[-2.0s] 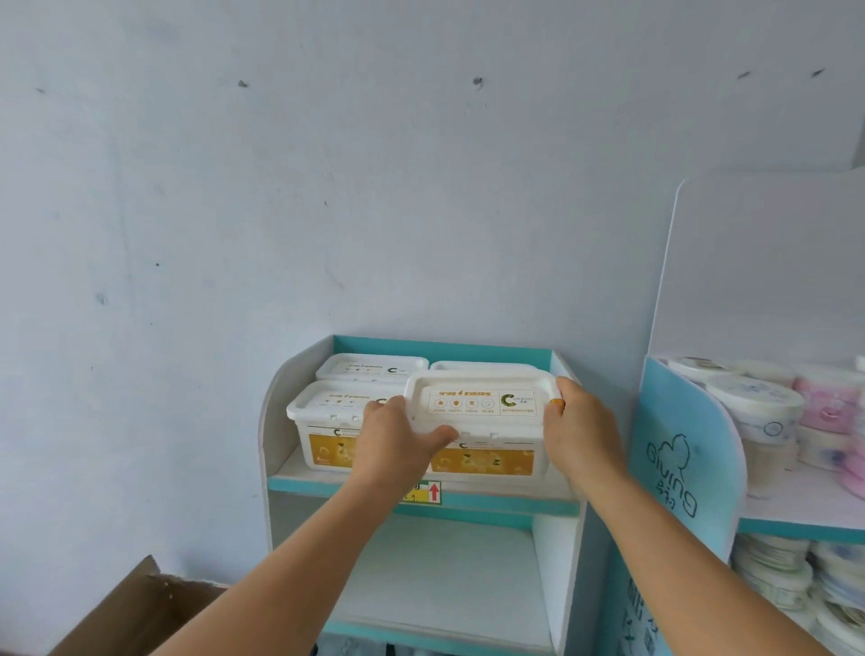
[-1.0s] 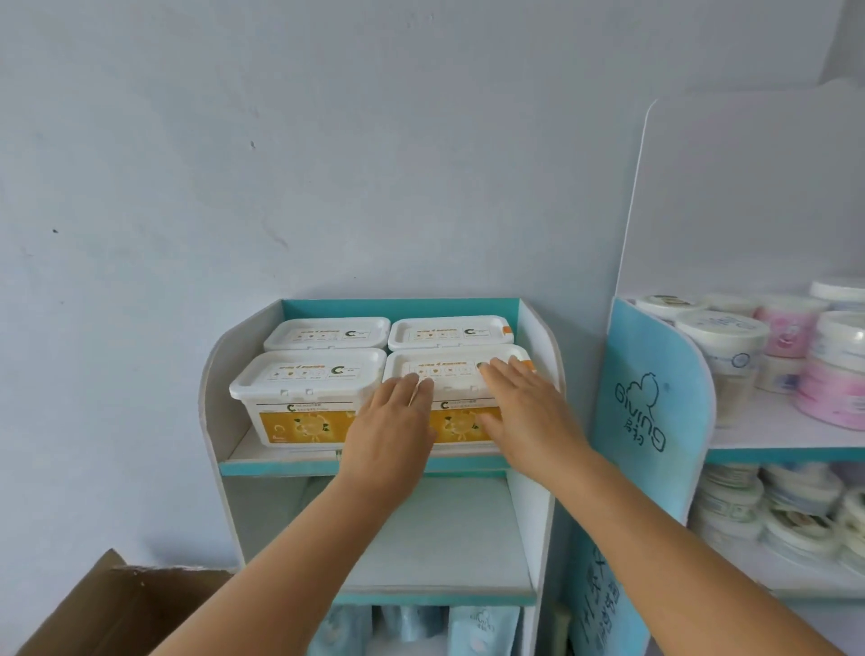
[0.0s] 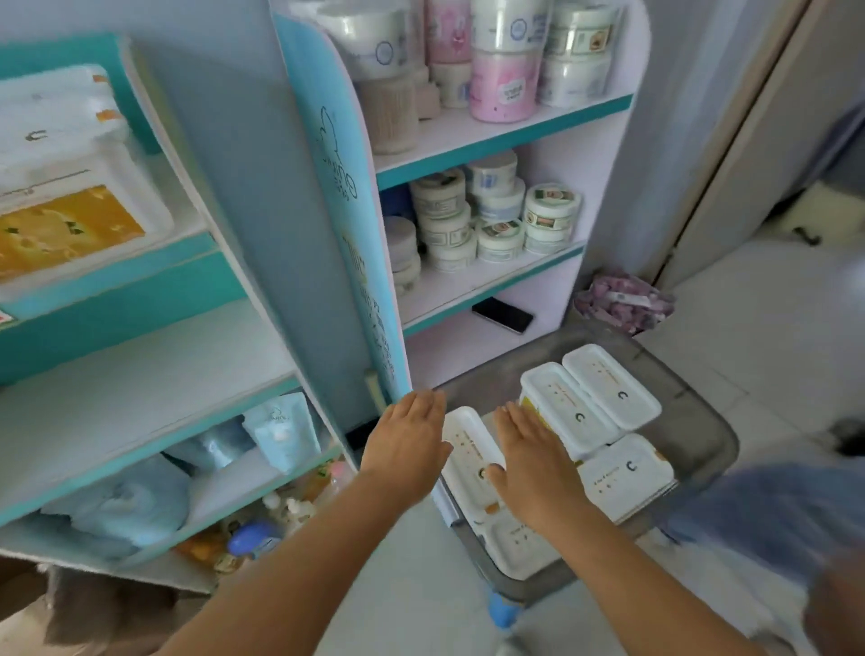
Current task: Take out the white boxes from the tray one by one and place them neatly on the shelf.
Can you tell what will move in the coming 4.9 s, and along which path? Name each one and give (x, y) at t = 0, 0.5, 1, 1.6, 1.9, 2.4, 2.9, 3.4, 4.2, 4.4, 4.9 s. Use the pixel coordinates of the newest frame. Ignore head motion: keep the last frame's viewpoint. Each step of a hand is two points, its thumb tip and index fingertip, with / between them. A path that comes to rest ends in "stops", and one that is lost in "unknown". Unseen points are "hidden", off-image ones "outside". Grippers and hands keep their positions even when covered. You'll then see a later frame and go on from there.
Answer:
white box with orange label: (469, 460) (469, 460) (474, 472) (501, 448) (512, 431) (443, 356) (43, 271) outside outside outside outside
left hand: (454, 429)/(445, 377) (475, 439)/(472, 402) (461, 442)/(475, 405) (461, 420)/(475, 384) (457, 393)/(465, 375) (340, 358)/(348, 324) outside unknown
right hand: (486, 452)/(499, 394) (512, 485)/(530, 445) (503, 490)/(528, 480) (545, 472)/(551, 467) (573, 440)/(577, 437) (530, 362)/(504, 318) (216, 242)/(109, 167) outside outside outside outside

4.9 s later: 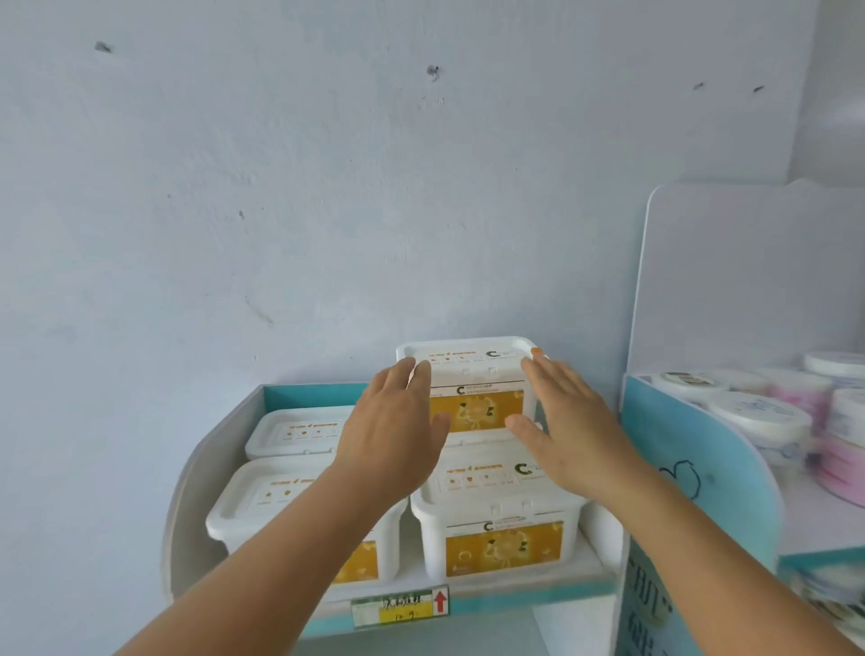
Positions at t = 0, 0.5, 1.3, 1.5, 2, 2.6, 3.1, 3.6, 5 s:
white box with orange label: outside outside outside outside outside outside outside outside (339, 456)
left hand: (451, 397)/(425, 343) outside/(577, 540) outside outside outside outside outside outside (277, 502)/(217, 429)
right hand: (508, 408)/(525, 346) outside/(662, 554) outside outside outside outside outside outside (433, 453)/(418, 416)

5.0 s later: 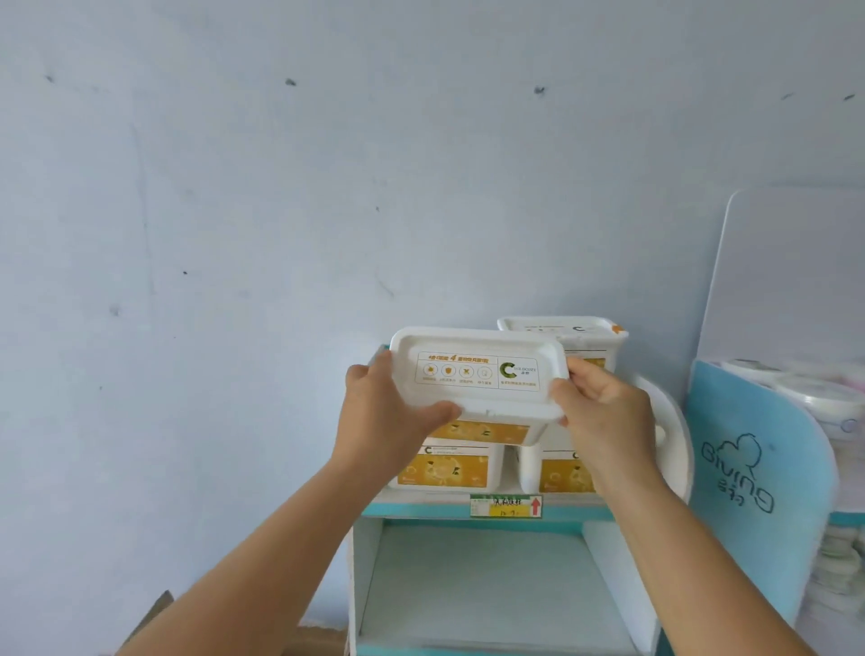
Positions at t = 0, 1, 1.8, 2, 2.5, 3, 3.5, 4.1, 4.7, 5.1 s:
white box with orange label: (478, 383) (445, 382) stops
left hand: (454, 398)/(409, 353) (460, 380)/(416, 325) outside outside outside outside outside outside outside outside
right hand: (555, 379)/(544, 354) (503, 363)/(511, 335) outside outside outside outside outside outside outside outside

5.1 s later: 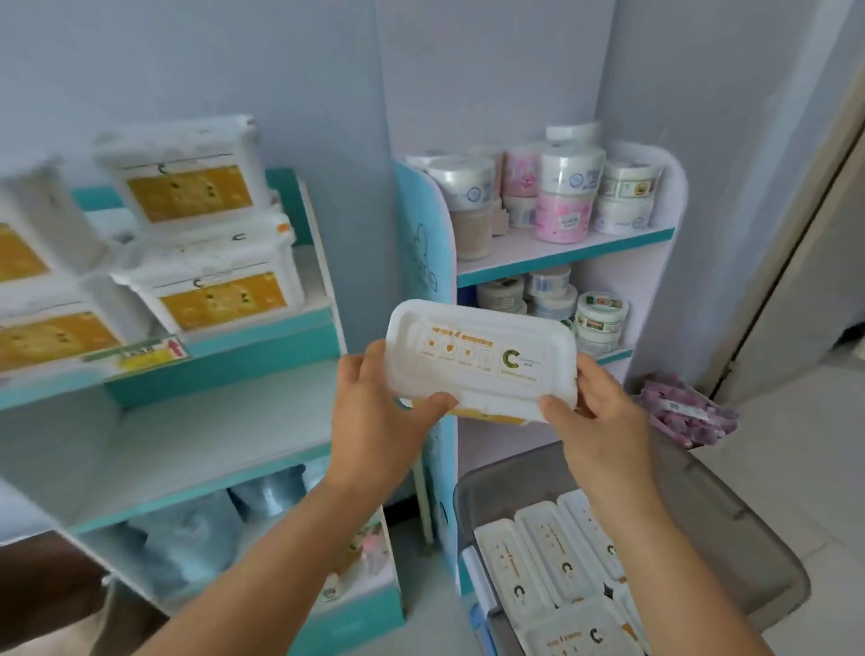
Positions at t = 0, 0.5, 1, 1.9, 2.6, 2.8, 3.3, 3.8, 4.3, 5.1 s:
white box with orange label: (481, 363) (269, 268) (203, 186) (198, 209) stops
left hand: (448, 393)/(408, 348) (183, 308)/(101, 245) (111, 194)/(60, 174) (181, 258)/(117, 181) (392, 472)/(393, 403) (443, 498)/(446, 437) (543, 534)/(548, 486) (552, 590)/(560, 548) (549, 633)/(559, 592) (550, 616)/(549, 593)
right hand: (542, 400)/(546, 349) (322, 302)/(311, 233) (251, 172)/(226, 126) (222, 223)/(239, 164) (413, 482)/(448, 416) (462, 522)/(497, 464) (560, 558)/(593, 523) (580, 590)/(595, 547) (611, 632)/(576, 586) (632, 613)/(604, 569)

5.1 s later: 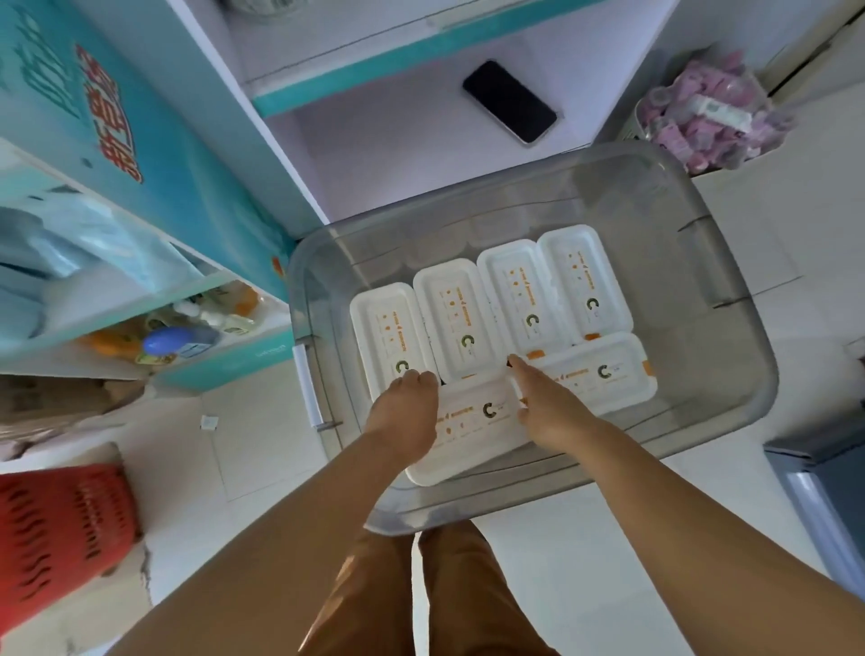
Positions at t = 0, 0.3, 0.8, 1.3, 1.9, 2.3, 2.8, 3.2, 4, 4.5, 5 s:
white box with orange label: (466, 426) (463, 411) (368, 322) outside outside outside outside outside outside stops
left hand: (419, 409)/(428, 380) (420, 402)/(420, 355) (216, 329)/(201, 289) outside outside outside outside outside outside (119, 428)/(64, 316) (482, 392)/(462, 314)
right hand: (524, 405)/(509, 352) (525, 372)/(515, 352) (480, 270)/(475, 258) outside/(3, 271) outside outside outside outside outside (183, 422)/(209, 319) (498, 384)/(535, 313)

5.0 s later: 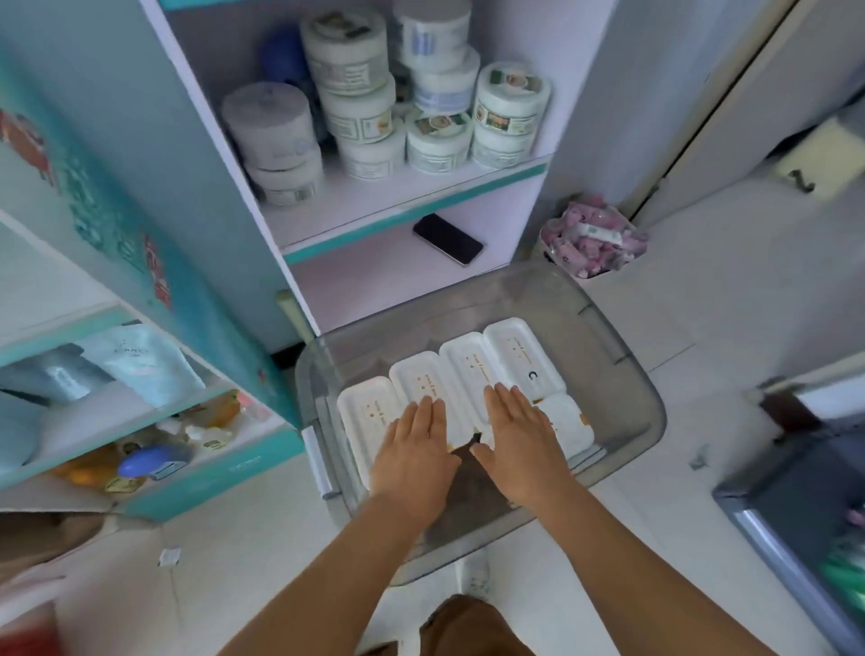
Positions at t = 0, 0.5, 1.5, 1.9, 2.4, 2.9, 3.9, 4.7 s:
white box with orange label: (561, 427) (561, 427) (528, 431) (417, 439) (10, 521) outside outside outside
left hand: (460, 439)/(438, 383) (507, 446)/(485, 408) (475, 450)/(460, 396) (331, 459)/(311, 404) outside outside outside outside
right hand: (471, 434)/(488, 378) (546, 426)/(545, 378) (579, 423)/(553, 367) (488, 407)/(470, 349) (165, 423)/(128, 367) outside outside outside

